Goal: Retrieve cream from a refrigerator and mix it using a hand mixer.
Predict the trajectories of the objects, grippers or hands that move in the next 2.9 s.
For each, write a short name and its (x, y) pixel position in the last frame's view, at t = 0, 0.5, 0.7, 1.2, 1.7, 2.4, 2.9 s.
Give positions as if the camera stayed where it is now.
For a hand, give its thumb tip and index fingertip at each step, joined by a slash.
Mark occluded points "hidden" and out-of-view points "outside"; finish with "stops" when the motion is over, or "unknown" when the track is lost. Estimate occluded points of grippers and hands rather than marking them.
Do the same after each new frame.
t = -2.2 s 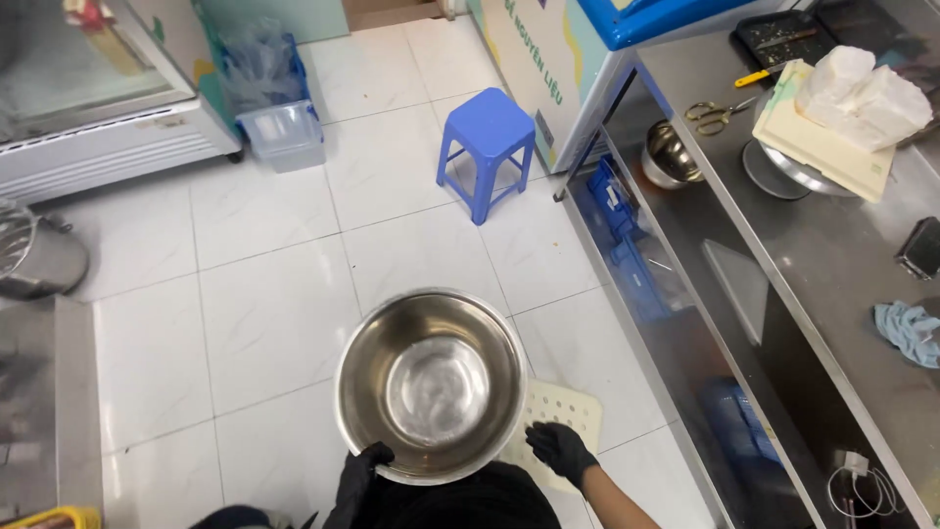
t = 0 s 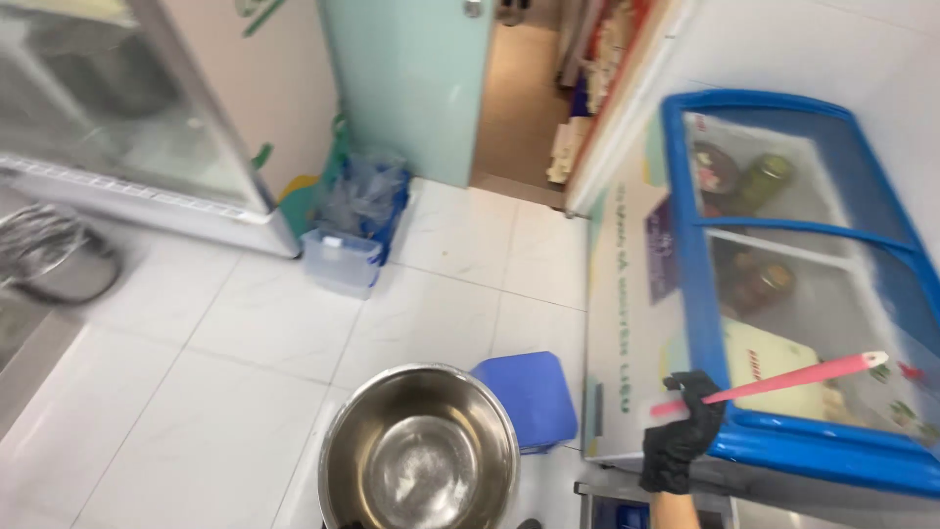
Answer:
steel mixing bowl: hidden hidden hidden (65, 388) outside outside outside
pink spatula: (771, 384) (287, 323) (236, 272) outside outside outside outside
glass refrigerator door: (110, 103) (110, 103) (110, 103) (110, 103) (110, 103) outside (124, 16)
right hand: (685, 390)/(685, 387) (267, 337)/(271, 317) (195, 281)/(193, 273) outside outside outside outside

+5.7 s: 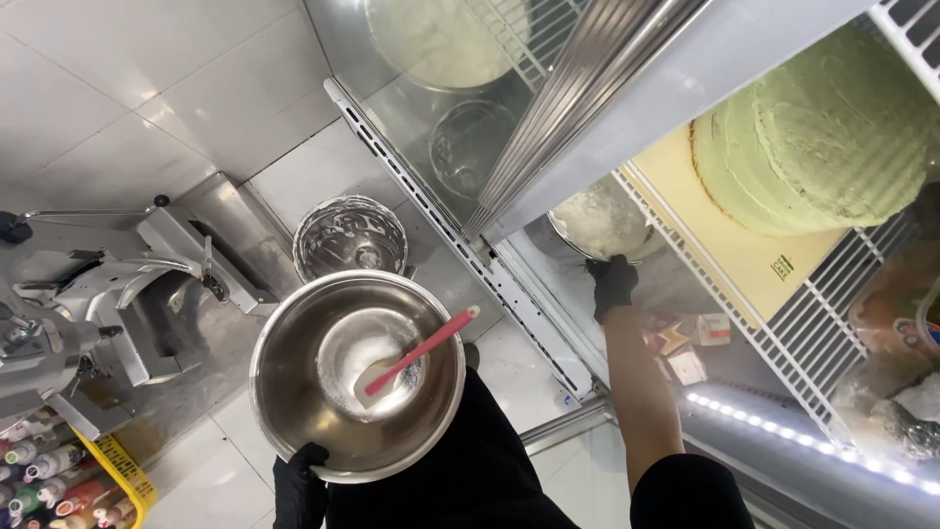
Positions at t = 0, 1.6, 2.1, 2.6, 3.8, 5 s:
steel mixing bowl: (357, 376) hidden hidden hidden (414, 344) (446, 333)
pink spatula: (417, 354) hidden hidden hidden (636, 304) (585, 335)
large steel pot of cream: (599, 217) (606, 256) (608, 257) (616, 256) stops
right hand: (610, 254)/(603, 254) (674, 302)/(687, 284) (723, 278)/(725, 266) (616, 324)/(613, 305) (647, 354)/(644, 339) (588, 365)/(591, 350)

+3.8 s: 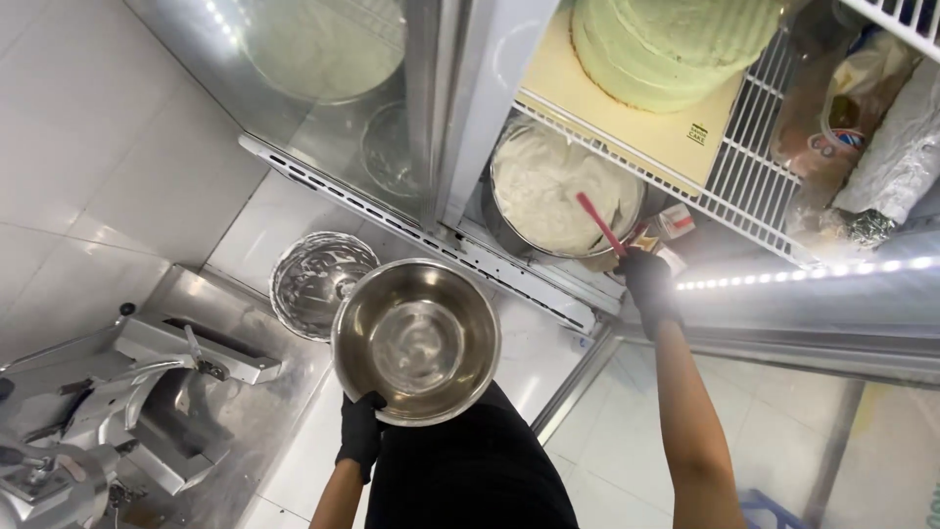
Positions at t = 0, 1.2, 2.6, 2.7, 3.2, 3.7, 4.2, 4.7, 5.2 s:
steel mixing bowl: (416, 342) (442, 321) (429, 324) (428, 325) (452, 295) (456, 304) (440, 332) (438, 332) (460, 298)
pink spatula: (601, 225) (566, 270) (565, 223) (569, 223) (534, 266) (571, 268) (581, 222) (590, 227) (505, 296)
left hand: (380, 400)/(369, 378) (416, 375)/(391, 350) (403, 390)/(394, 376) (403, 388)/(395, 376) (428, 349)/(403, 325) (420, 355)/(403, 333) (415, 389)/(394, 370) (412, 390)/(396, 372) (429, 353)/(403, 328)
right hand: (627, 264)/(620, 253) (578, 295)/(577, 282) (578, 232)/(571, 230) (583, 237)/(575, 228) (546, 312)/(552, 290) (606, 298)/(592, 284) (589, 226)/(589, 230) (607, 241)/(600, 241) (536, 329)/(529, 309)

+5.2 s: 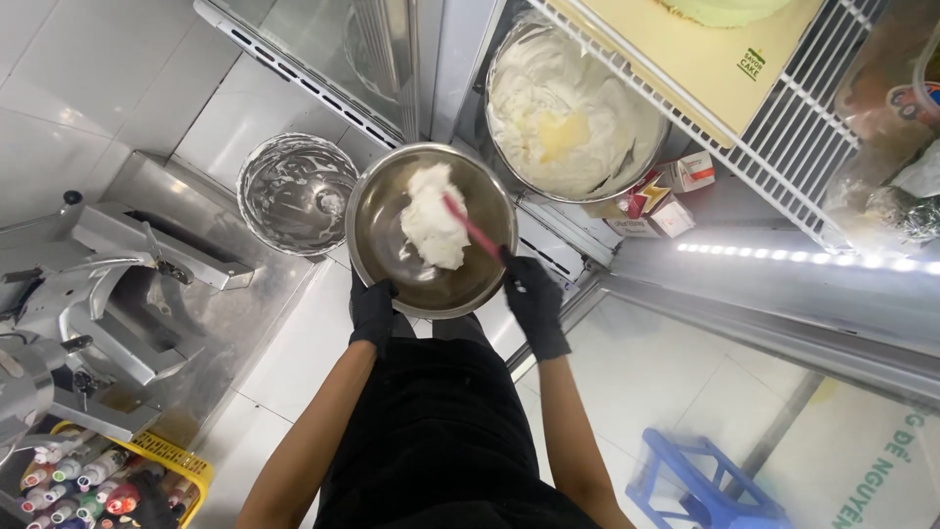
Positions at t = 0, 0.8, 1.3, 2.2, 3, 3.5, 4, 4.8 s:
steel mixing bowl: (432, 231) (415, 255) (416, 262) (435, 238) (416, 259) (415, 257) (429, 232) (423, 262)
pink spatula: (479, 237) (586, 180) (563, 150) (514, 243) (533, 152) (554, 152) (451, 255) (586, 159)
left hand: (390, 287)/(366, 257) (377, 313)/(360, 286) (381, 321)/(361, 293) (389, 288)/(372, 256) (383, 318)/(365, 295) (382, 318)/(363, 293) (393, 289)/(363, 257) (390, 320)/(371, 293)
right hand: (508, 278)/(503, 255) (596, 186)/(597, 191) (574, 162)/(567, 161) (543, 272)/(538, 252) (536, 159)/(534, 159) (558, 169)/(555, 156) (483, 297)/(484, 267) (590, 170)/(591, 164)

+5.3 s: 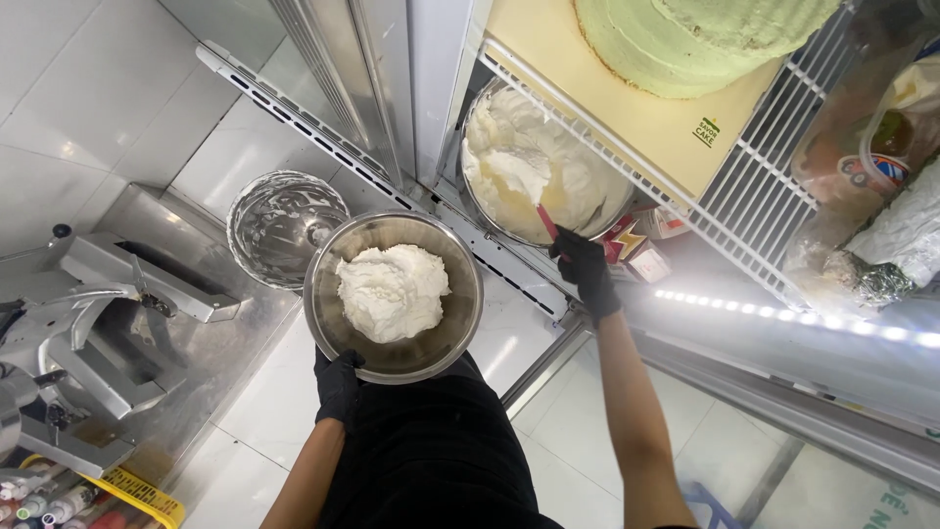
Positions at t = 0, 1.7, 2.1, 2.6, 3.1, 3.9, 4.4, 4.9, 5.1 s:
steel mixing bowl: (394, 297) (224, 382) (108, 496) outside outside outside outside outside outside
pink spatula: (545, 219) (271, 388) (143, 475) outside outside outside outside outside outside
left hand: (358, 356)/(339, 327) (224, 469)/(194, 460) outside outside outside outside outside outside outside
right hand: (560, 240)/(552, 230) (367, 233)/(354, 225) (149, 316)/(132, 300) outside outside outside outside outside outside

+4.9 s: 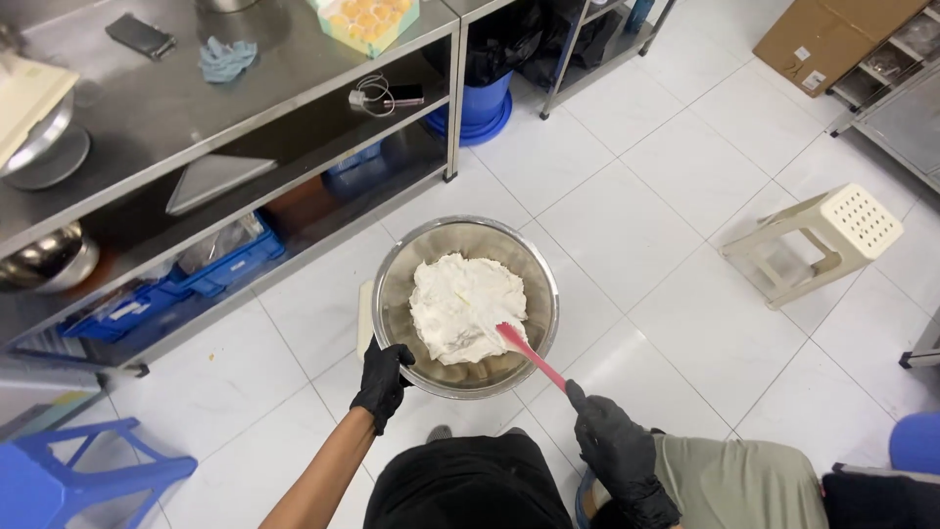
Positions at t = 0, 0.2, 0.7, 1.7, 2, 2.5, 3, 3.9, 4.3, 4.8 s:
steel mixing bowl: (466, 307) (484, 239) (547, 112) (666, 93) (699, 90) (743, 86) outside (733, 19) (746, 45) (782, 128)
pink spatula: (535, 359) (569, 313) (652, 142) (725, 91) (763, 79) (814, 59) outside outside outside (861, 69)
left hand: (407, 354)/(396, 323) (433, 279)/(422, 252) (512, 155)/(501, 139) (620, 78)/(625, 73) (655, 77)/(661, 73) (702, 64)/(706, 65) outside (765, 38)/(745, 45) (768, 79)/(752, 83) (815, 163)/(786, 170)
right hand: (582, 429)/(577, 383) (620, 377)/(609, 326) (701, 165)/(683, 151) (711, 120)/(735, 101) (746, 108)/(777, 87) (793, 81)/(823, 65) (785, 8)/outside outside outside/(839, 6) (914, 65)/(885, 61)

